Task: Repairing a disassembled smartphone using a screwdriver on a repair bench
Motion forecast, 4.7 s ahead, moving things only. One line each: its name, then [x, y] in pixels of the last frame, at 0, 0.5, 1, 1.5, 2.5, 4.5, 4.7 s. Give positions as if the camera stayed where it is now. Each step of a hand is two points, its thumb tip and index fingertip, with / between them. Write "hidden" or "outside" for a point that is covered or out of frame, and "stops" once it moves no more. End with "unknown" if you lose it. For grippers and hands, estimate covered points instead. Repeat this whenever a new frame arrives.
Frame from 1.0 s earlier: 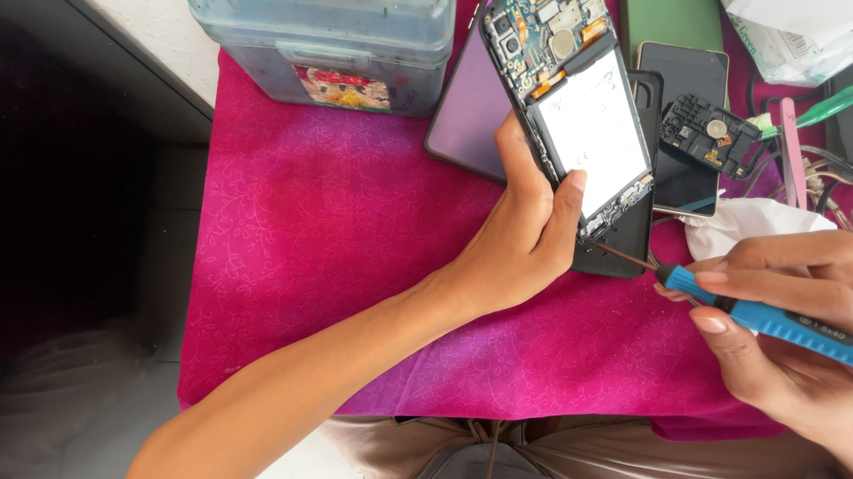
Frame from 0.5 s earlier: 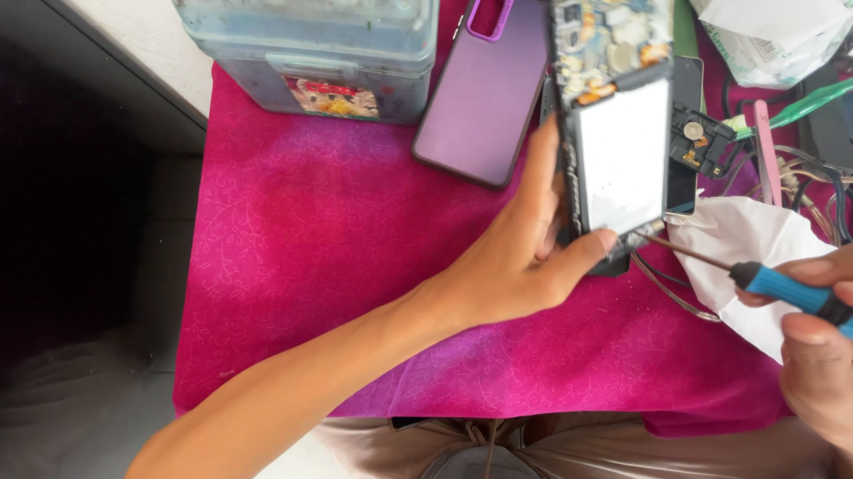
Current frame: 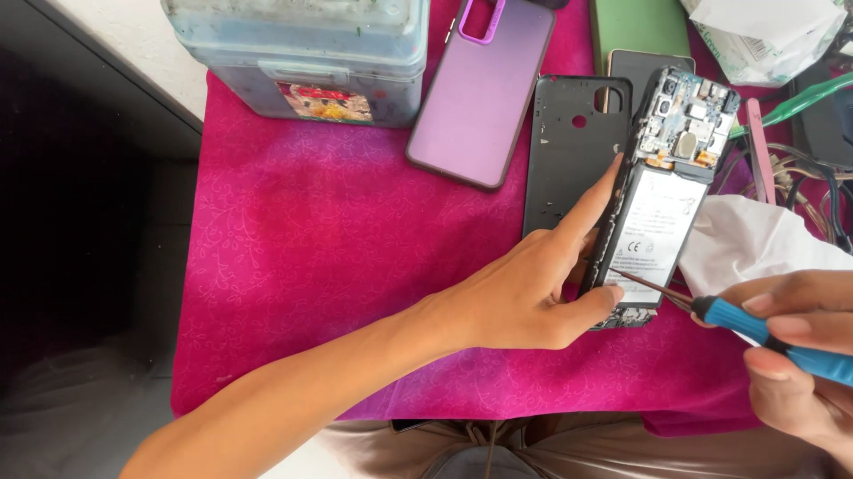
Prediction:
blue-handled screwdriver: [746, 325] [736, 318] [733, 317] [727, 337] [722, 343] [733, 323] [724, 333]
right hand: [768, 355]/[793, 316] [730, 345]/[758, 307] [729, 348]/[753, 308] [715, 367]/[714, 324] [753, 418]/[710, 346] [797, 448]/[830, 413] [794, 410]/[808, 371]

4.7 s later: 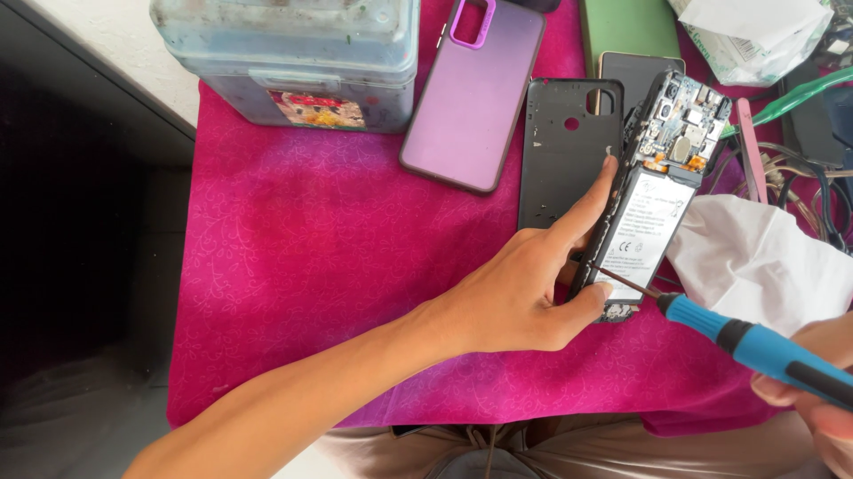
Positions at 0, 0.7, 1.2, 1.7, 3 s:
blue-handled screwdriver: [722, 331] [736, 316] [730, 323] [739, 318] [733, 315]
right hand: [793, 408]/[806, 369] outside/[819, 357] [795, 387]/[771, 380] [852, 372]/[817, 337] [828, 354]/[808, 308]

